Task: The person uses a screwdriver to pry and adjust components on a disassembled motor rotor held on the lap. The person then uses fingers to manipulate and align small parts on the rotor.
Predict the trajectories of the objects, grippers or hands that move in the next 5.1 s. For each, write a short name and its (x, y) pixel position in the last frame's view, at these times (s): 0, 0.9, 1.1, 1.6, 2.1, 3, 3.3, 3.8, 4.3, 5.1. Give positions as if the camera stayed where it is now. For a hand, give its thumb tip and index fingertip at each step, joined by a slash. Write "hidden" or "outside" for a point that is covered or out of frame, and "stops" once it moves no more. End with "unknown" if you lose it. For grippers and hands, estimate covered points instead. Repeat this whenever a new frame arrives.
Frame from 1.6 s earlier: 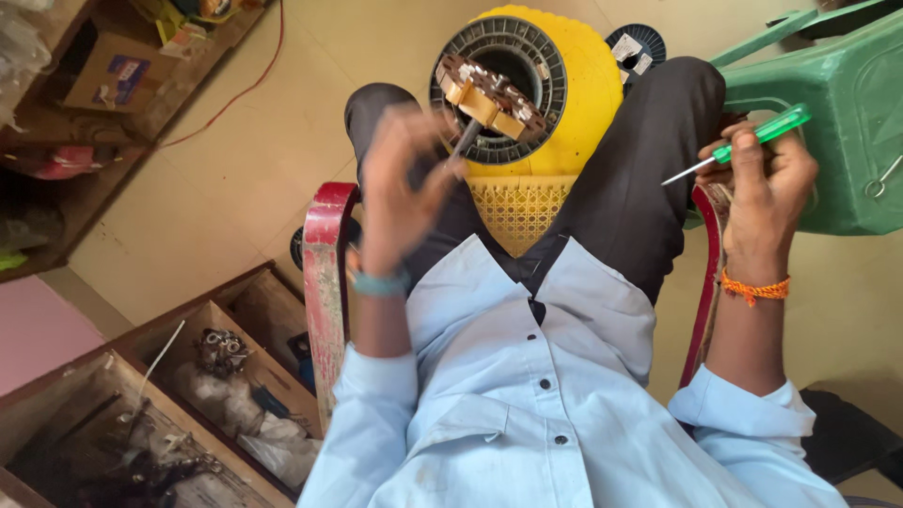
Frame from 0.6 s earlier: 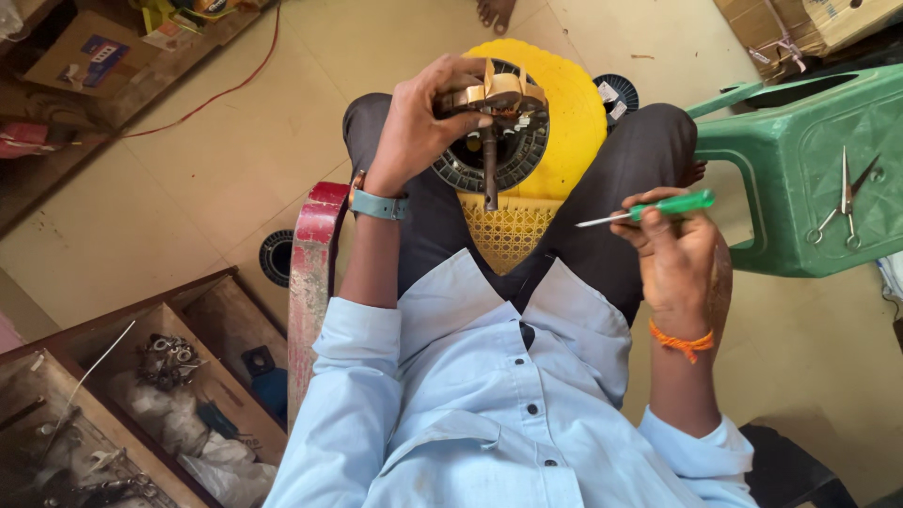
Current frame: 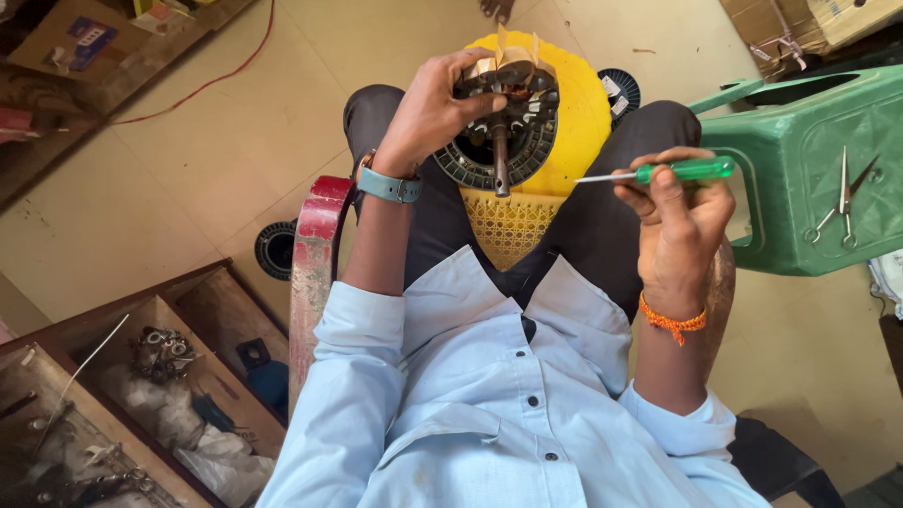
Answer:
green-handled screwdriver: (657, 174) (580, 87) (582, 89) (586, 58) (585, 89) (582, 95) (583, 63) (581, 82) (556, 67) (540, 82)
right hand: (662, 166)/(661, 156) (556, 89)/(587, 72) (562, 83)/(588, 74) (586, 46)/(592, 41) (571, 83)/(593, 70) (572, 95)/(589, 77) (583, 56)/(581, 56) (569, 79)/(587, 68) (531, 70)/(554, 57) (511, 75)/(544, 69)

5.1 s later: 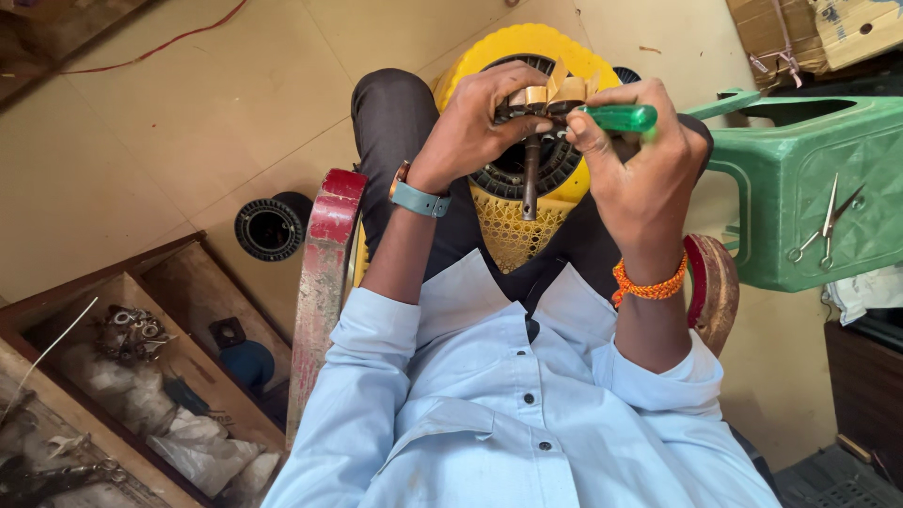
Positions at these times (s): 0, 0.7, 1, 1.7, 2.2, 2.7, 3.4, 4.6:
green-handled screwdriver: (595, 119) (612, 111) (617, 138) (631, 135) (633, 101) (631, 119) (632, 114) (650, 130)
right hand: (569, 108)/(599, 104) (591, 102)/(608, 97) (601, 126)/(612, 118) (623, 139)/(641, 118) (637, 97)/(632, 90) (620, 119)/(634, 104) (621, 108)/(630, 102) (643, 133)/(647, 111)

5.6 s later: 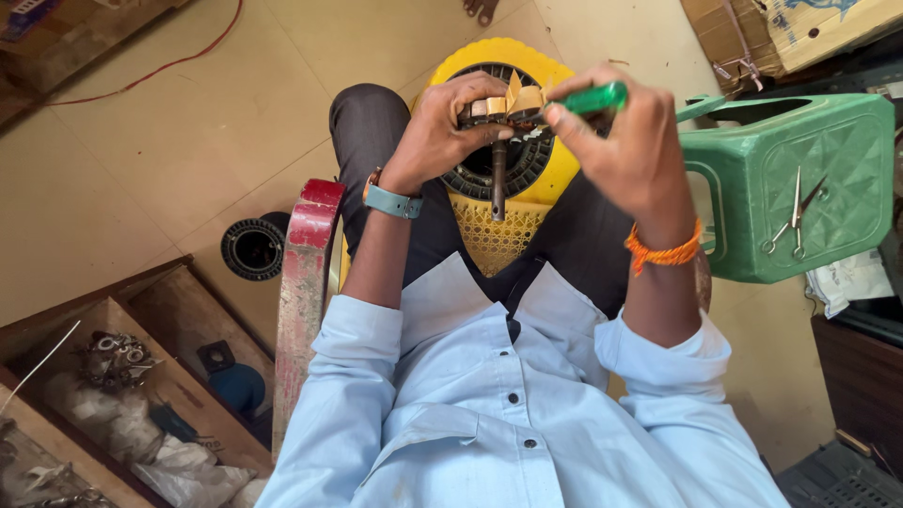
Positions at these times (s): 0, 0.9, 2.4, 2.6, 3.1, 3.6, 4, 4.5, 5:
green-handled screwdriver: (567, 106) (583, 121) (558, 88) (545, 91) (562, 101) (568, 127) (551, 110) (536, 140) (563, 131)
right hand: (551, 108)/(560, 93) (565, 121)/(574, 103) (528, 86)/(548, 78) (519, 92)/(539, 80) (538, 99)/(554, 86) (545, 119)/(559, 109) (531, 109)/(546, 97) (515, 135)/(535, 127) (553, 124)/(557, 123)

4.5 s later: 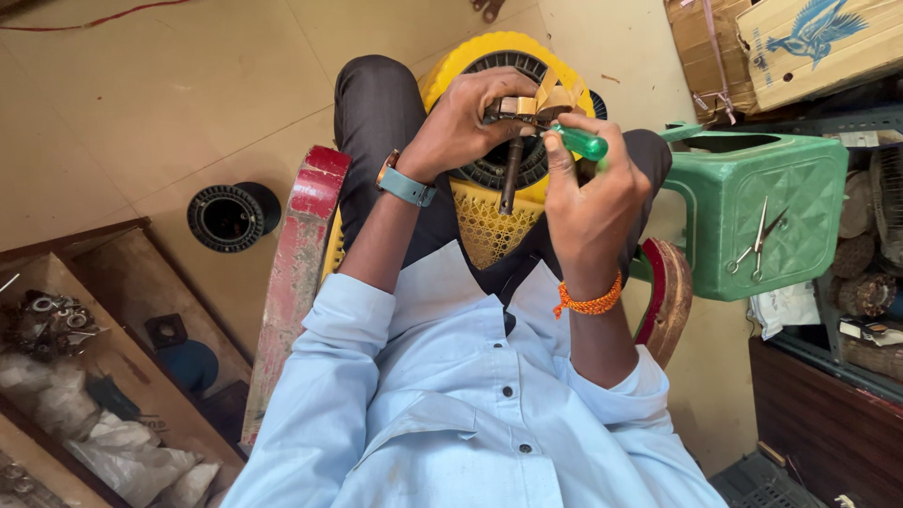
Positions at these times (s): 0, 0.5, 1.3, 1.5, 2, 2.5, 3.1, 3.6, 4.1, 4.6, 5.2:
green-handled screwdriver: (567, 137) (591, 132) (614, 135) (606, 127) (639, 131) (594, 115) (589, 117) (606, 131) (622, 134) (611, 128) (609, 128)
right hand: (548, 129)/(567, 124) (583, 124)/(586, 123) (602, 130)/(608, 117) (593, 125)/(604, 107) (619, 127)/(639, 110) (574, 113)/(595, 99) (570, 115)/(591, 102) (592, 125)/(604, 115) (612, 134)/(620, 117) (599, 128)/(606, 111) (595, 127)/(608, 112)

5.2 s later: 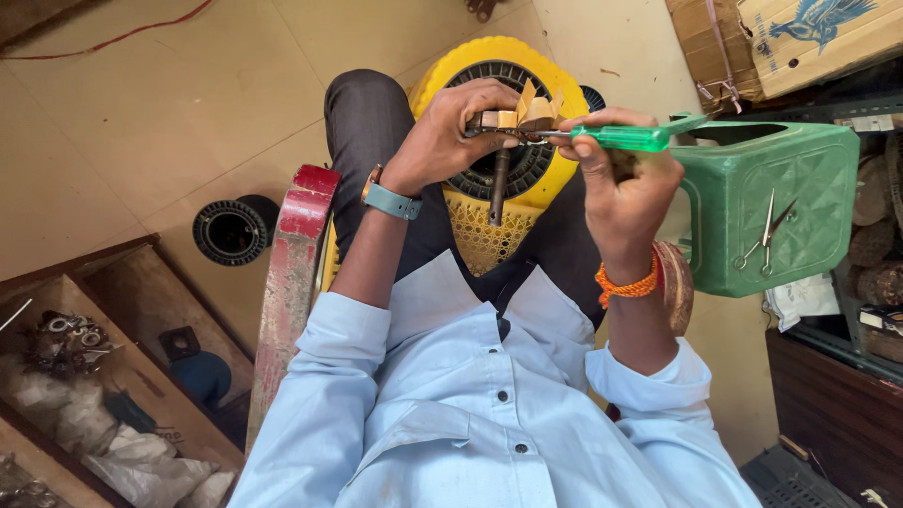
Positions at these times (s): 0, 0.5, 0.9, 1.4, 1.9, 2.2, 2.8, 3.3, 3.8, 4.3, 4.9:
motor rotor with metal shaft: (511, 123) (511, 122) (514, 124) (515, 122) (515, 119) (515, 119) (516, 120) (508, 120) (495, 153) (482, 167) (477, 165)
green-handled screwdriver: (593, 135) (567, 139) (549, 174) (534, 198) (569, 139) (577, 158) (550, 169) (573, 148) (652, 193) (610, 210) (592, 217)
left hand: (514, 145)/(513, 106) (516, 146)/(514, 110) (514, 145)/(513, 108) (515, 142)/(515, 109) (516, 143)/(515, 105) (517, 142)/(516, 107) (515, 145)/(514, 111) (508, 141)/(507, 103) (494, 179)/(506, 143) (485, 193)/(488, 160) (471, 185)/(488, 159)
right hand: (577, 135)/(590, 119) (552, 134)/(569, 122) (529, 170)/(552, 158) (517, 186)/(538, 175) (557, 135)/(567, 122) (565, 153)/(573, 142) (529, 164)/(548, 152) (563, 146)/(569, 138) (644, 187)/(648, 180) (599, 207)/(600, 206) (582, 214)/(583, 214)

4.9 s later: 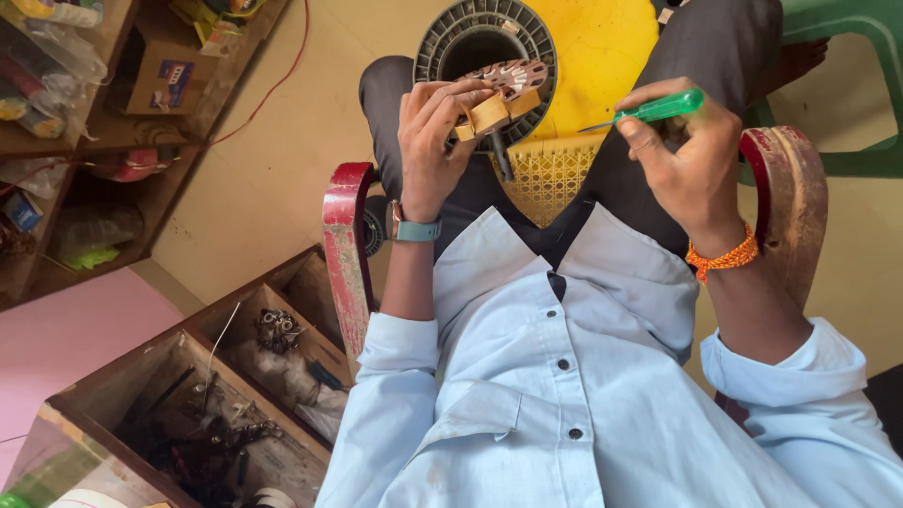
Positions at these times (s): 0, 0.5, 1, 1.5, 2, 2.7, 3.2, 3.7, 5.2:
motor rotor with metal shaft: (494, 100) (483, 103) (490, 97) (490, 101) (488, 100) (466, 98) (448, 115) (504, 103) (499, 25)
green-handled screwdriver: (639, 114) (644, 115) (632, 125) (624, 128) (632, 112) outside outside hidden outside
large black plastic spool: (485, 71) (485, 71) (485, 71) (485, 71) (485, 71) (485, 71) (485, 71) (500, 44) (506, 29)
left hand: (487, 125)/(487, 90) (497, 138)/(479, 97) (501, 133)/(482, 90) (516, 133)/(494, 63) (510, 135)/(469, 70) (446, 161)/(374, 88) (415, 123)/(390, 73) (454, 106)/(449, 78) outside
right hand: (618, 115)/(629, 114) (615, 118)/(626, 110) (609, 121)/(619, 111) (606, 127)/(617, 117) (610, 120)/(624, 106) outside outside unknown

